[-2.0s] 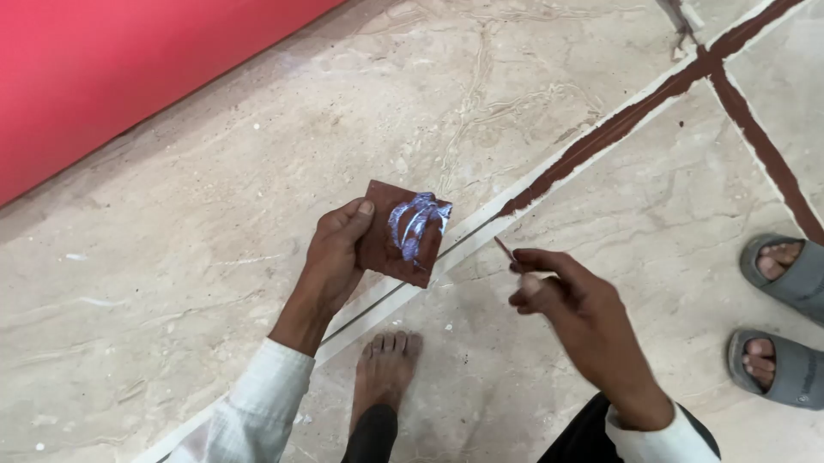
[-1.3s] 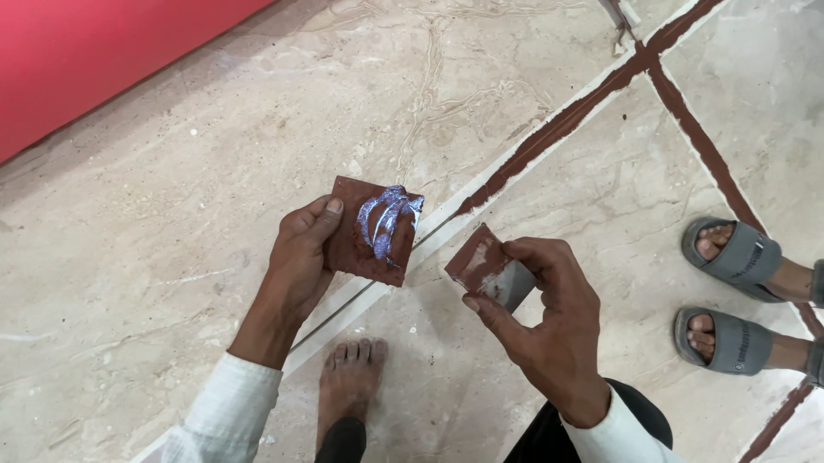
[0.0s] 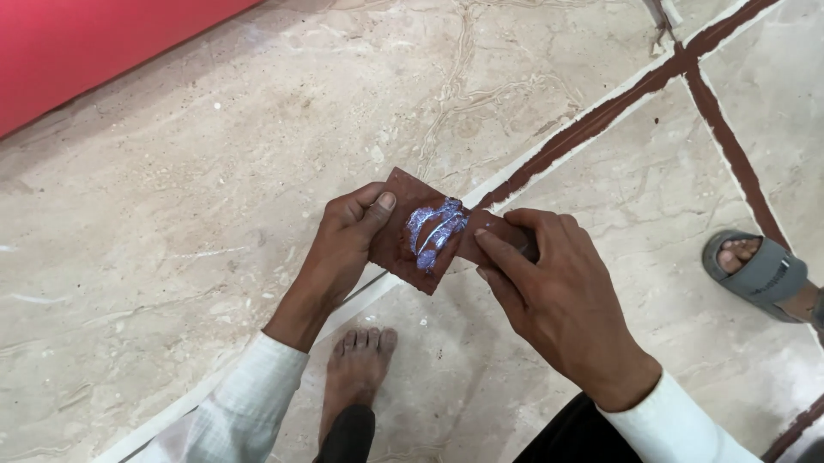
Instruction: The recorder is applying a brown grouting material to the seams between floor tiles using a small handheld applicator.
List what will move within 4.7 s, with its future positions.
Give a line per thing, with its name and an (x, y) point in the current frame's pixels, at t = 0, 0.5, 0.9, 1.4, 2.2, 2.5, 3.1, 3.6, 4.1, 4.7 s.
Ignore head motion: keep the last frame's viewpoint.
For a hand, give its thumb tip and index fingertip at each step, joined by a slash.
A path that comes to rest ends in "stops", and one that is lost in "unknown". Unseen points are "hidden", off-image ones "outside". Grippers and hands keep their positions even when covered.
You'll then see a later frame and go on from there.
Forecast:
square palette plate with brown grout: (418, 230) (421, 219) (418, 207) (362, 203) (354, 211) (360, 210) (374, 209) (379, 210) (411, 217) (418, 225)
small metal scraper blade: (497, 242) (500, 249) (471, 241) (551, 164) (515, 180) (519, 168) (494, 185) (494, 185) (495, 189) (480, 208)
left hand: (388, 194)/(415, 198) (386, 188)/(412, 191) (376, 178)/(402, 176) (324, 181)/(350, 176) (310, 191)/(338, 183) (318, 190)/(344, 179) (332, 187)/(357, 180) (338, 189)/(360, 182) (371, 196)/(397, 190) (386, 196)/(412, 193)
right hand: (483, 270)/(484, 230) (492, 274)/(494, 228) (460, 271)/(462, 235) (552, 177)/(547, 161) (516, 195)/(515, 177) (509, 181)/(524, 161) (485, 202)/(495, 180) (487, 198)/(499, 174) (485, 210)/(492, 174) (474, 243)/(460, 208)

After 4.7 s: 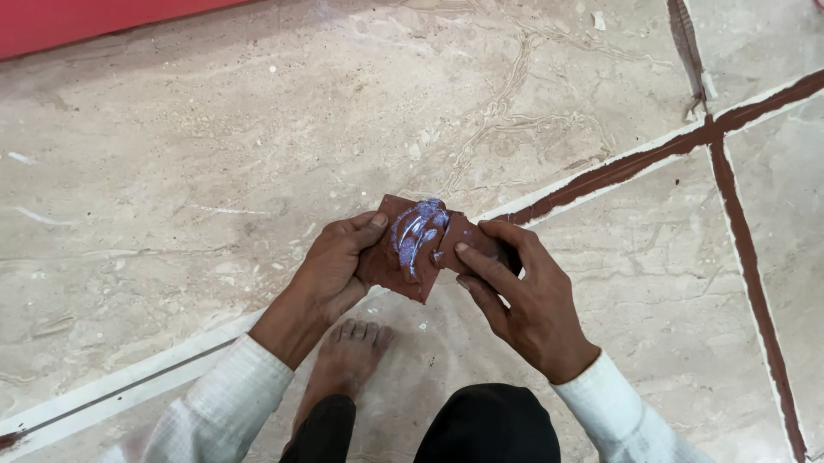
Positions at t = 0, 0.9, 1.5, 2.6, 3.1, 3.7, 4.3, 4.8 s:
square palette plate with brown grout: (404, 248) (379, 231) (414, 244) (419, 221) (416, 242) (440, 239) (436, 220) (374, 199)
small metal scraper blade: (476, 250) (491, 261) (462, 266) (464, 261) (508, 245) (505, 230) (534, 205) (513, 243)
left hand: (380, 211)/(406, 215) (343, 197)/(372, 196) (386, 208)/(413, 212) (390, 192)/(418, 193) (399, 195)/(430, 203) (414, 205)/(445, 211) (401, 187)/(437, 192) (326, 167)/(365, 171)
right hand: (461, 281)/(459, 245) (514, 246)/(479, 251) (469, 257)/(459, 258) (483, 280)/(465, 269) (522, 241)/(503, 218) (503, 262)/(506, 240) (535, 249)/(550, 214) (520, 257)/(524, 222)

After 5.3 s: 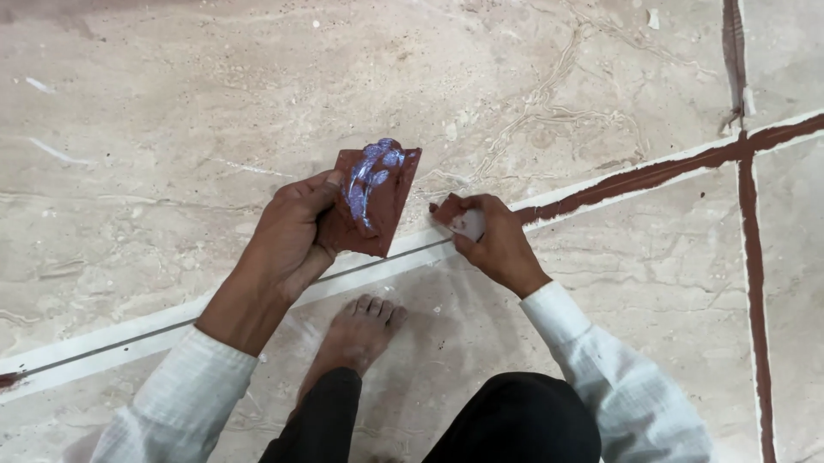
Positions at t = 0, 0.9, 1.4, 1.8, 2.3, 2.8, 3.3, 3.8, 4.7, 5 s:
square palette plate with brown grout: (368, 201) (362, 212) (372, 225) (373, 229) (384, 234) (399, 233) (390, 217) (342, 222) (347, 223) (355, 223)
small metal scraper blade: (457, 217) (516, 245) (476, 236) (475, 248) (494, 268) (485, 264) (486, 254) (474, 236) (453, 240) (472, 229)
left hand: (338, 170)/(370, 173) (338, 189)/(368, 181) (349, 204)/(375, 199) (348, 210)/(374, 204) (362, 205)/(384, 207) (367, 203)/(390, 205) (359, 187)/(381, 188) (310, 192)/(335, 189) (313, 191)/(339, 191) (321, 192)/(347, 189)
right hand: (455, 237)/(468, 203) (543, 248)/(505, 242) (464, 255)/(479, 225) (468, 269)/(475, 240) (510, 275)/(493, 251) (491, 301)/(469, 253) (493, 282)/(476, 249) (472, 257)/(476, 222) (447, 266)/(447, 236) (466, 250)/(471, 222)

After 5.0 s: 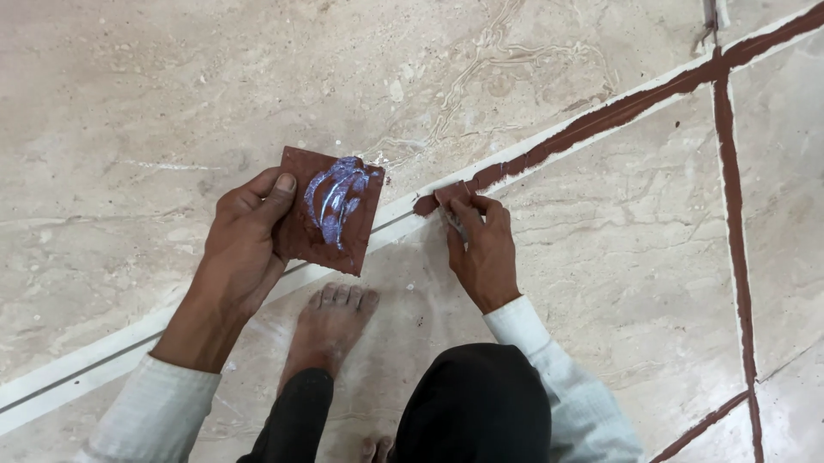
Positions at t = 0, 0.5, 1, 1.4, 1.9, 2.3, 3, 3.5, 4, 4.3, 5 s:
square palette plate with brown grout: (328, 211) (341, 217) (331, 215) (322, 216) (332, 206) (331, 207) (297, 214) (303, 210) stops
small metal scraper blade: (458, 207) (443, 236) (544, 177) (569, 141) (512, 171) (434, 204) (540, 139) (571, 140) (569, 130) (542, 133) (408, 199)
left hand: (286, 178)/(316, 173) (298, 175)/(328, 175) (294, 179)/(325, 173) (283, 179)/(313, 177) (292, 169)/(321, 166) (298, 168)/(327, 165) (258, 173)/(291, 175) (266, 170)/(297, 170) (261, 171)/(294, 170) (266, 166)/(299, 163) (264, 166)/(300, 161)
right hand: (453, 229)/(456, 200) (440, 260)/(438, 235) (546, 181)/(548, 174) (565, 144)/(561, 135) (515, 175)/(504, 166) (441, 208)/(435, 193) (552, 146)/(537, 134) (577, 150)/(573, 131) (580, 130)/(571, 122) (551, 146)/(547, 129) (414, 213)/(408, 200)

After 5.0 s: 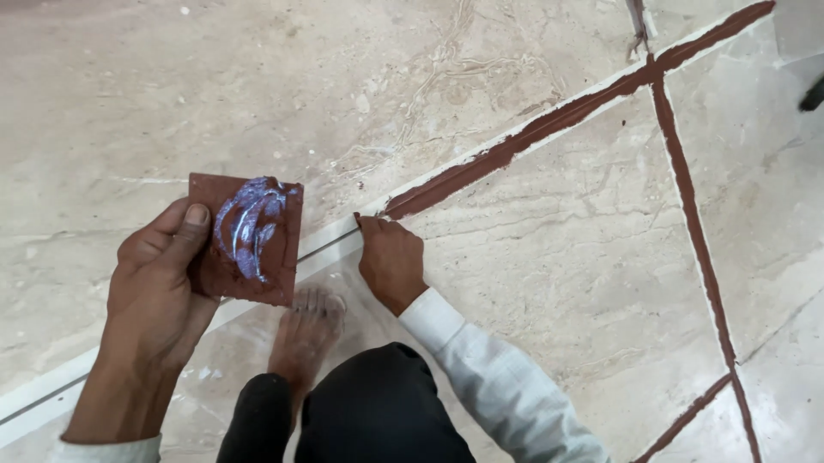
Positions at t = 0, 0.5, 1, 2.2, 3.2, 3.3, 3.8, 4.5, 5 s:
square palette plate with brown grout: (245, 239) (67, 340) (225, 269) (187, 299) (269, 262) (270, 261) (263, 254) (257, 258) (272, 254)
small metal scraper blade: (363, 223) (467, 188) (476, 174) (467, 153) (314, 260) (316, 261) (329, 242) (397, 263) (267, 264)
left hand: (197, 206)/(236, 197) (5, 318)/(84, 312) (174, 241)/(216, 227) (128, 274)/(175, 256) (207, 234)/(254, 219) (206, 235)/(254, 219) (198, 230)/(244, 213) (193, 222)/(242, 209) (203, 231)/(252, 213)
right hand: (371, 235)/(364, 223) (475, 191)/(474, 187) (479, 188)/(481, 177) (460, 158)/(462, 148) (335, 290)/(296, 261) (346, 289)/(291, 267) (362, 285)/(336, 235) (395, 223)/(391, 263) (280, 311)/(274, 249)

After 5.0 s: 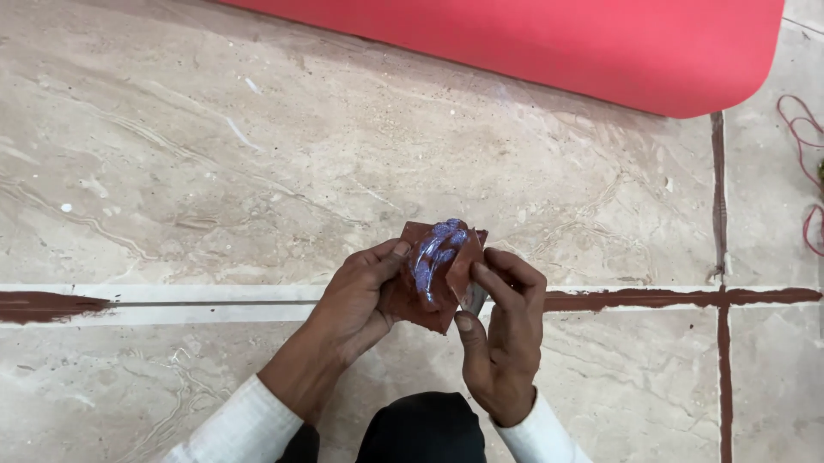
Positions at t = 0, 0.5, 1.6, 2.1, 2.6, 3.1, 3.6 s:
square palette plate with brown grout: (433, 275) (429, 287) (188, 307) (205, 309) (270, 272) outside (257, 163)
small metal scraper blade: (469, 273) (473, 296) (568, 275) (465, 284) (498, 318) (501, 277) (394, 220)
left hand: (402, 241)/(430, 243) (402, 250)/(427, 255) (292, 362)/(277, 352) (290, 362)/(274, 355) (242, 238)/(273, 234) outside (205, 103)/(251, 127)
right hand: (462, 307)/(478, 265) (470, 325)/(473, 285) (567, 277)/(571, 270) (466, 291)/(462, 279) (502, 316)/(497, 304) (527, 273)/(497, 257) (384, 265)/(382, 205)

